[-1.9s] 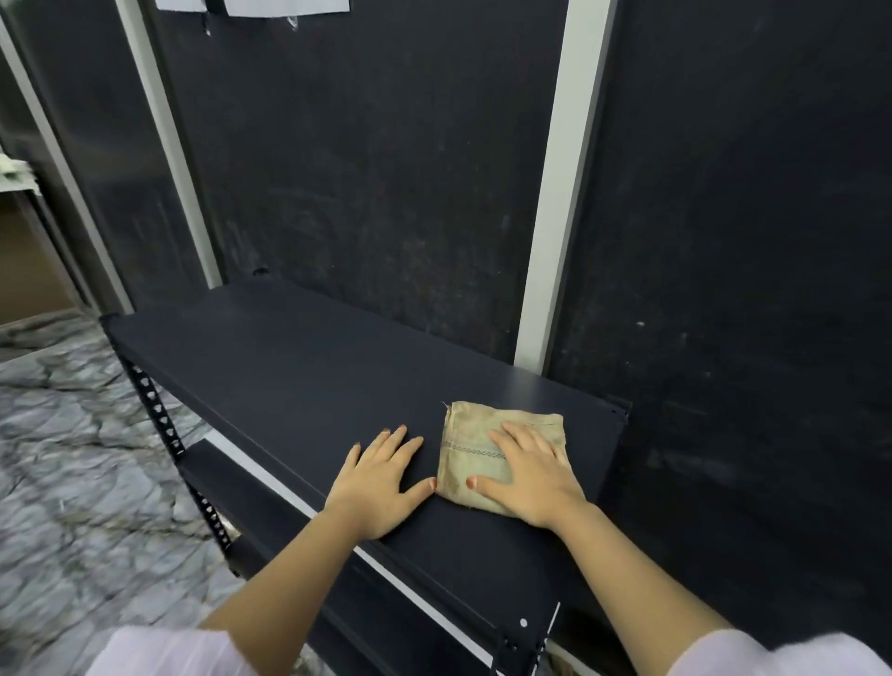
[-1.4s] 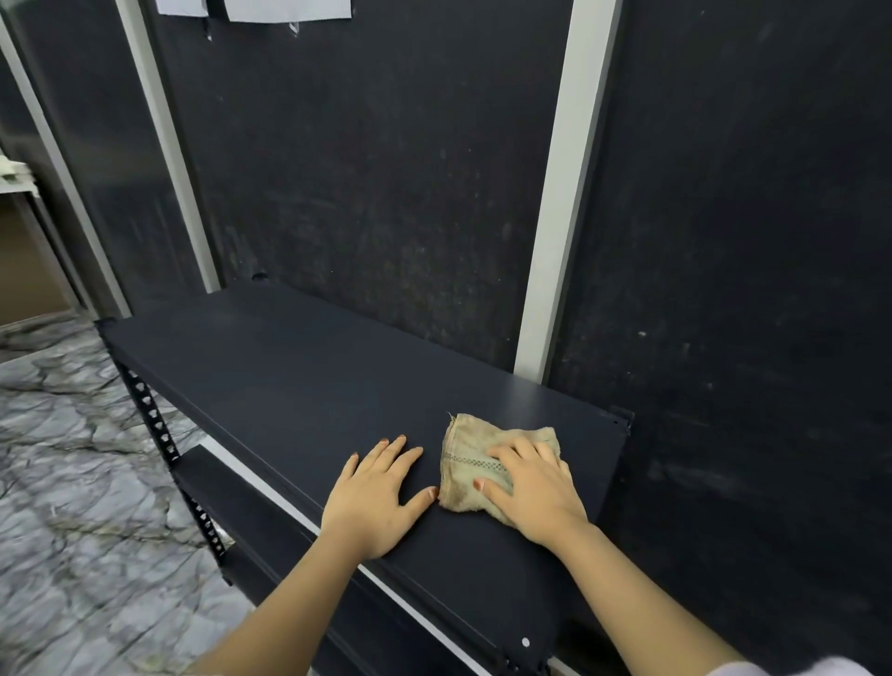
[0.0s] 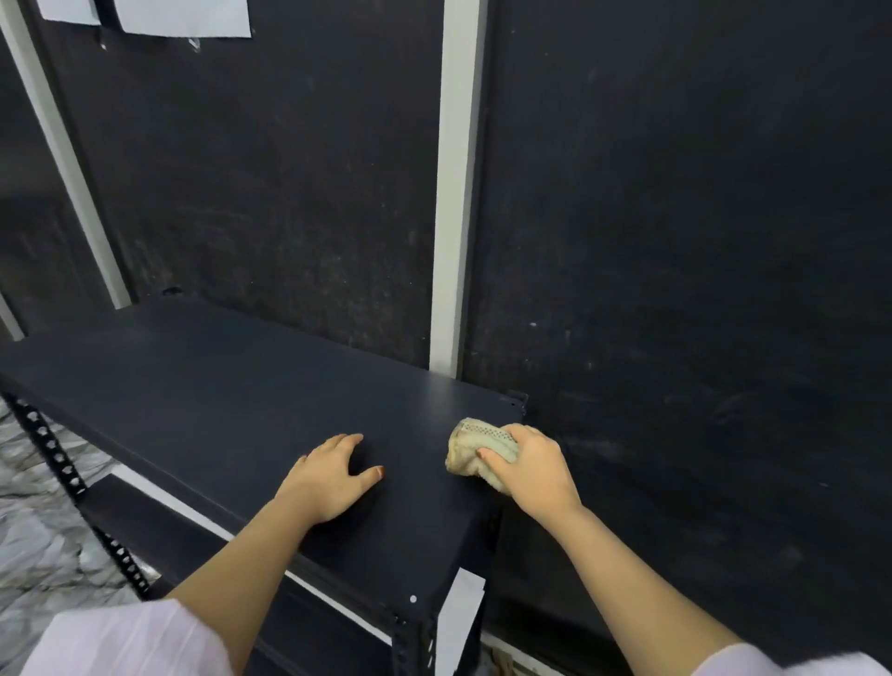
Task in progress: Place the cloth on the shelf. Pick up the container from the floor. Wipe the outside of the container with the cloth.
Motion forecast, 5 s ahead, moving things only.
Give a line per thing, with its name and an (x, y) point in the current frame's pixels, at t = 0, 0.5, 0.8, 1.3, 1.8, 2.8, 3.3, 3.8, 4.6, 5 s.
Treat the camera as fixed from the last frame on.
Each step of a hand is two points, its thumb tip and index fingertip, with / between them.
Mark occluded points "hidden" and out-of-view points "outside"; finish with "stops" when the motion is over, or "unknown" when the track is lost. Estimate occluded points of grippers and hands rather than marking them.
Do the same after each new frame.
small beige-green cloth: (479, 449) (654, 538) (740, 619) outside outside outside outside outside outside outside
left hand: (382, 465)/(359, 430) (572, 522)/(557, 484) (679, 616)/(650, 577) outside/(730, 673) outside outside outside outside outside outside
right hand: (482, 444)/(490, 437) (661, 530)/(668, 526) (753, 613)/(758, 608) outside outside outside outside outside outside outside

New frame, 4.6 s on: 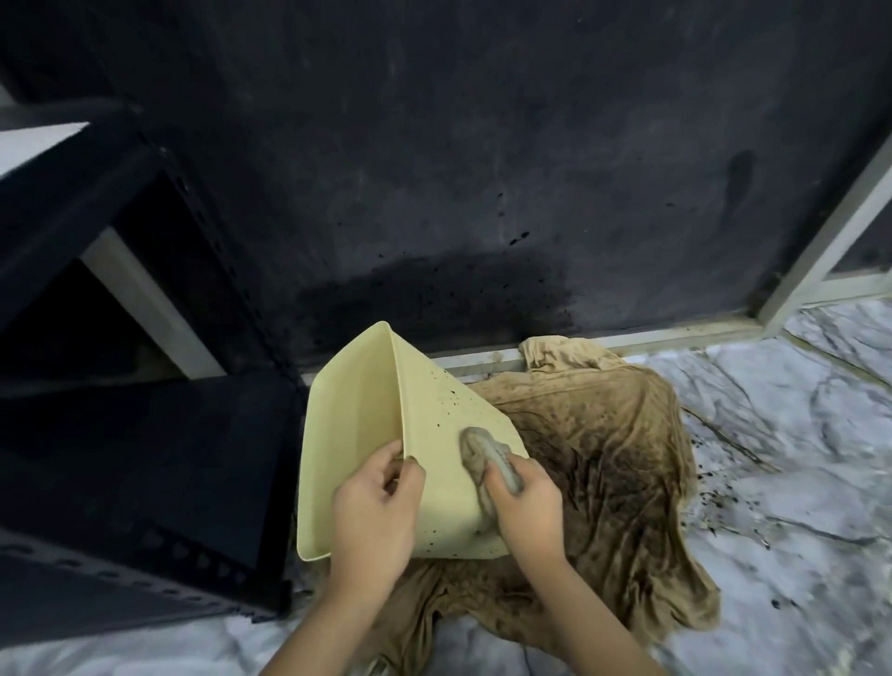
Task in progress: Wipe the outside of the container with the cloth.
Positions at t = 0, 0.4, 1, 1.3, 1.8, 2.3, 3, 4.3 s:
small beige-green cloth: (488, 461) (538, 487) (446, 444) (493, 450) (532, 480) (499, 461) (535, 458) (523, 469)
pale yellow plastic container: (407, 449) (411, 447) (409, 445) (408, 445) (417, 441) (428, 448) (433, 465) (433, 468)
left hand: (411, 458)/(431, 442) (425, 455)/(442, 436) (413, 451)/(437, 450) (418, 455)/(435, 439) (431, 448)/(441, 421) (426, 420)/(441, 413) (412, 442)/(432, 435) (409, 435)/(423, 396)
right hand: (490, 463)/(496, 454) (540, 484)/(541, 481) (453, 456)/(453, 439) (496, 449)/(496, 449) (535, 479)/(540, 466) (491, 465)/(502, 453) (537, 453)/(542, 447) (518, 472)/(530, 461)

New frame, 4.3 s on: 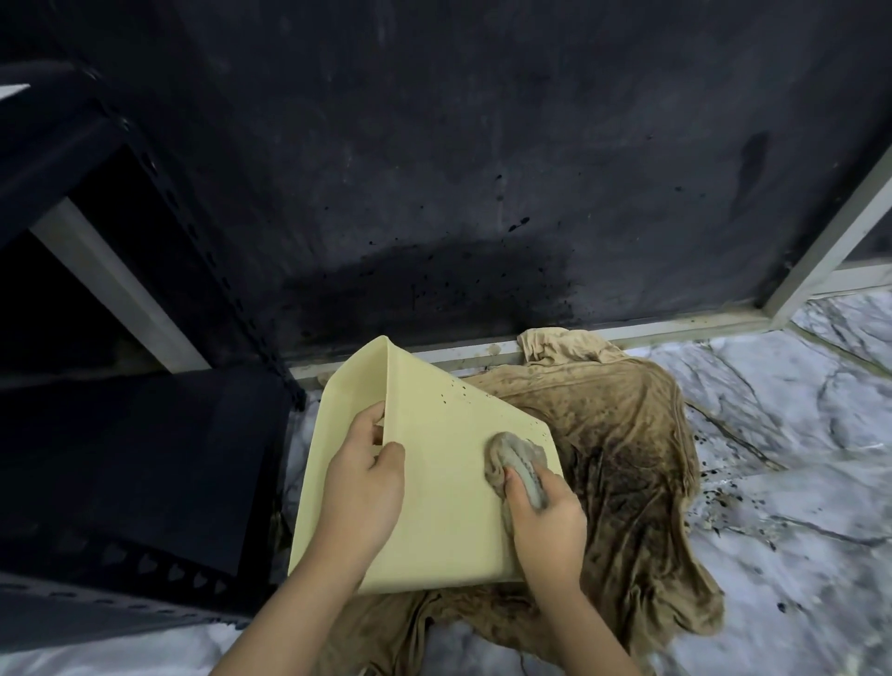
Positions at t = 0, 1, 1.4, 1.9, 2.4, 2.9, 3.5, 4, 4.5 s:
small beige-green cloth: (514, 468) (522, 422) (551, 476) (473, 402) (545, 452) (507, 447) (570, 440) (515, 417) (490, 434)
pale yellow plastic container: (418, 471) (420, 484) (421, 478) (427, 481) (428, 486) (415, 488) (420, 500) (417, 495) (426, 501)
left hand: (391, 439)/(406, 396) (405, 419)/(421, 393) (401, 409)/(427, 393) (422, 415)/(442, 396) (440, 422)/(458, 391) (455, 408)/(458, 373) (410, 427)/(407, 386) (434, 423)/(426, 381) (415, 382)/(435, 412)
right hand: (509, 472)/(522, 459) (525, 413)/(531, 405) (556, 468)/(564, 468) (473, 401)/(486, 387) (545, 449)/(557, 441) (491, 456)/(506, 436) (568, 429)/(576, 426) (513, 407)/(511, 406) (484, 437)/(488, 415)

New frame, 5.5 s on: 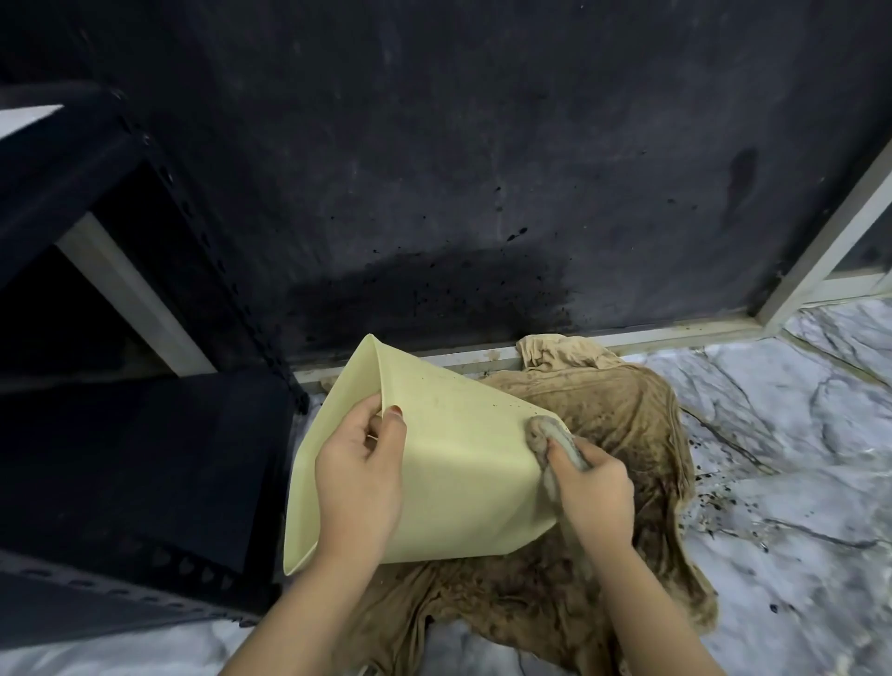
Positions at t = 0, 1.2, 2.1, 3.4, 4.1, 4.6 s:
small beige-green cloth: (552, 447) (564, 452) (493, 406) (452, 426) (576, 440) (538, 436)
pale yellow plastic container: (421, 460) (433, 457) (438, 449) (436, 462) stops
left hand: (393, 406)/(415, 414) (417, 415)/(430, 368) (414, 407)/(435, 401) (395, 395)/(411, 390) (414, 400)/(436, 395) (423, 395)/(442, 393)
right hand: (551, 440)/(563, 432) (561, 447)/(569, 439) (490, 403)/(499, 392) (444, 429)/(459, 405) (570, 431)/(579, 433) (536, 436)/(554, 425)

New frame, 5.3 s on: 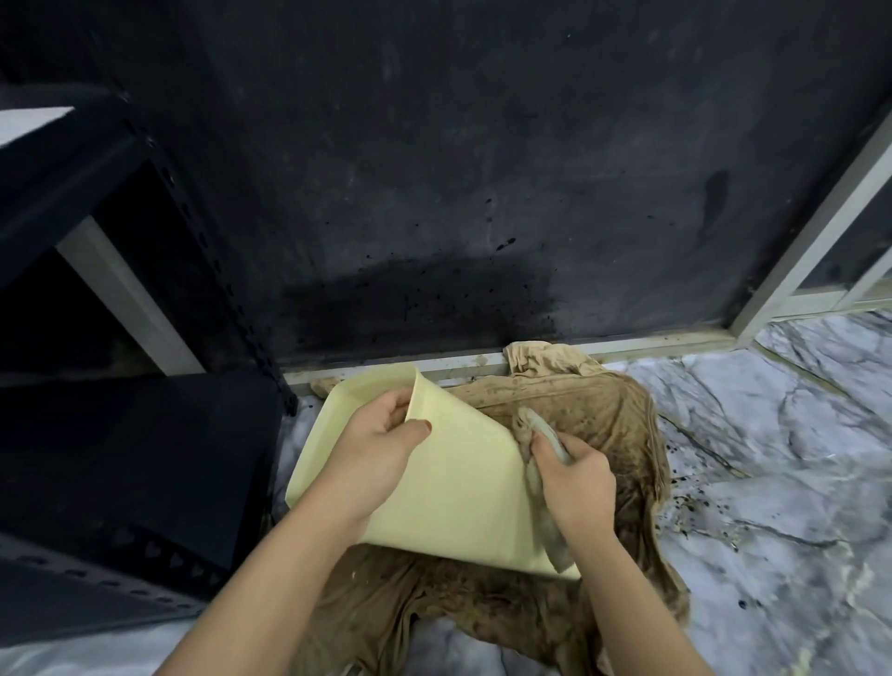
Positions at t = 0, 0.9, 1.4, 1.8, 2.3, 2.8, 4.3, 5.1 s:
small beige-green cloth: (539, 449) (460, 436) (549, 486) (507, 469) (495, 455) (541, 498) (534, 487) (479, 448)
pale yellow plastic container: (425, 471) (438, 457) (434, 459) (434, 453) (432, 457) (430, 461) (422, 455) (424, 454)
left hand: (427, 422)/(442, 398) (425, 429)/(417, 458) (403, 438)/(425, 441) (428, 441)/(448, 460) (418, 438)/(438, 444) (409, 440)/(428, 398) (402, 429)/(411, 414) (404, 428)/(413, 410)
right hand: (536, 432)/(538, 435) (462, 438)/(456, 435) (546, 480)/(552, 477) (510, 467)/(515, 455) (498, 454)/(495, 444) (540, 496)/(548, 487) (532, 484)/(540, 478) (477, 448)/(483, 439)

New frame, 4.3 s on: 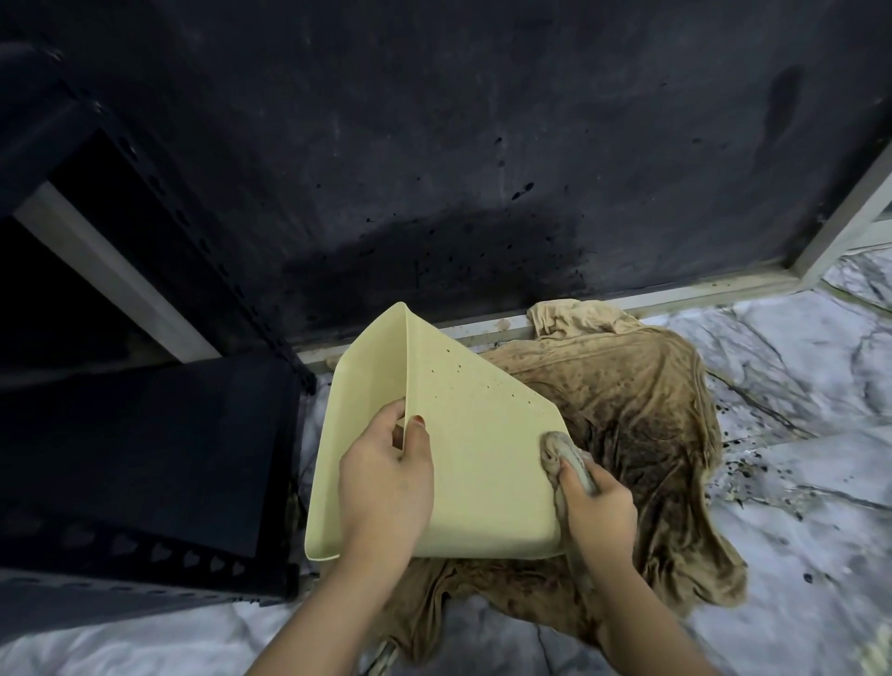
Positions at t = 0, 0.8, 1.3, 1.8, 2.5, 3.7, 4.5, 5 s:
small beige-green cloth: (566, 463) (502, 426) (559, 474) (467, 396) (547, 443) (491, 384) (590, 443) (497, 407)
pale yellow plastic container: (435, 442) (437, 441) (443, 439) (436, 442) (427, 441) (453, 458) (457, 452) (458, 449)
left hand: (409, 415)/(420, 396) (411, 413)/(421, 391) (423, 395)/(451, 387) (428, 401)/(454, 394) (420, 406)/(444, 395) (422, 402)/(440, 406) (439, 404)/(458, 404) (433, 395)/(450, 377)
right hand: (563, 460)/(572, 452) (498, 427)/(506, 415) (560, 470)/(578, 464) (466, 395)/(466, 397) (546, 432)/(549, 435) (492, 378)/(500, 365) (591, 432)/(599, 436) (495, 408)/(508, 397)

